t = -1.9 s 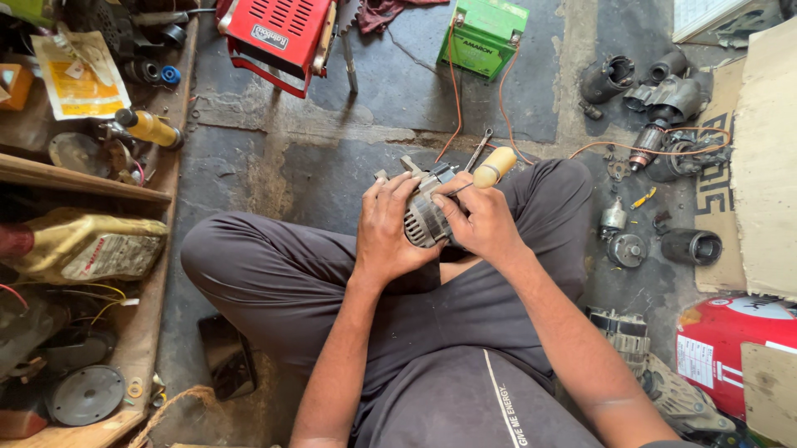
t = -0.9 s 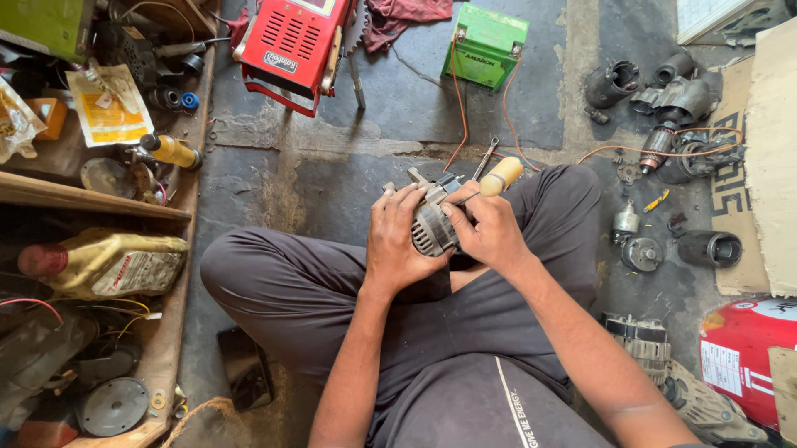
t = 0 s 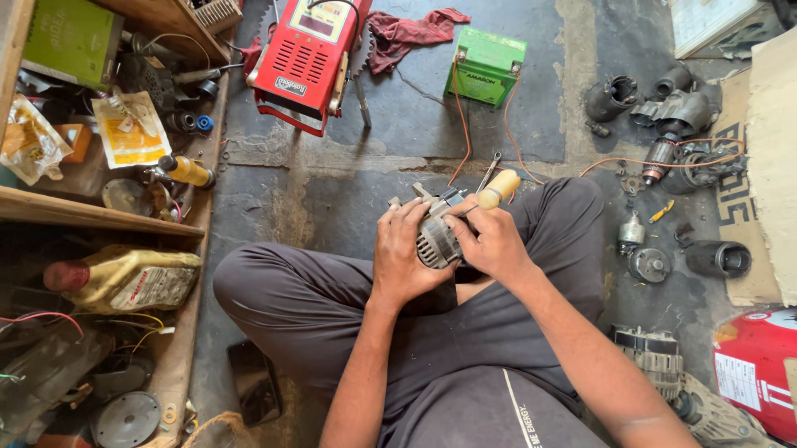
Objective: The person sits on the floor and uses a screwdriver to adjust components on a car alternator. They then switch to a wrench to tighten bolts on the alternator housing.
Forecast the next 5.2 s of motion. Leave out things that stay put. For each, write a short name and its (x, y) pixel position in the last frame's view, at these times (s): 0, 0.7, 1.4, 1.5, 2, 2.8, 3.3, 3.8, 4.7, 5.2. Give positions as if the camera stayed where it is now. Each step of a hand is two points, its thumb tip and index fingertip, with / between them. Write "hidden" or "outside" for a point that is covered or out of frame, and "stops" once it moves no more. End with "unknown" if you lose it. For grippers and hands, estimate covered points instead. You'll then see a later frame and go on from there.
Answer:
yellow T-handle screwdriver: (493, 194) (496, 194) (500, 198) (497, 198) (495, 197) (500, 196) (499, 199) (498, 197) (542, 209) (518, 204)
right hand: (450, 219)/(453, 216) (451, 219)/(452, 215) (452, 222)/(454, 219) (451, 220)/(454, 217) (450, 224)/(453, 221) (452, 222)/(454, 219) (451, 224)/(453, 219) (451, 220)/(454, 216) (480, 216)/(478, 215) (463, 212)/(468, 214)

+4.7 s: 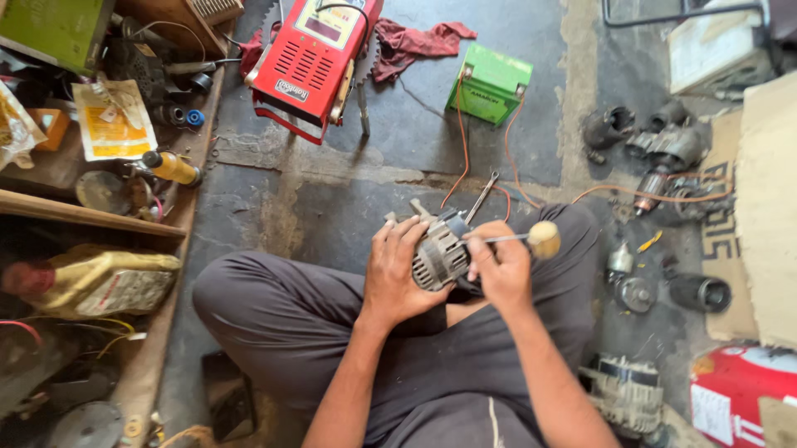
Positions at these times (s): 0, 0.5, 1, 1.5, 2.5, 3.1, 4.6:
yellow T-handle screwdriver: (536, 239) (513, 233) (511, 240) (510, 238) (514, 233) (507, 234) (516, 235)
right hand: (473, 240)/(471, 239) (457, 237)/(462, 239) stops

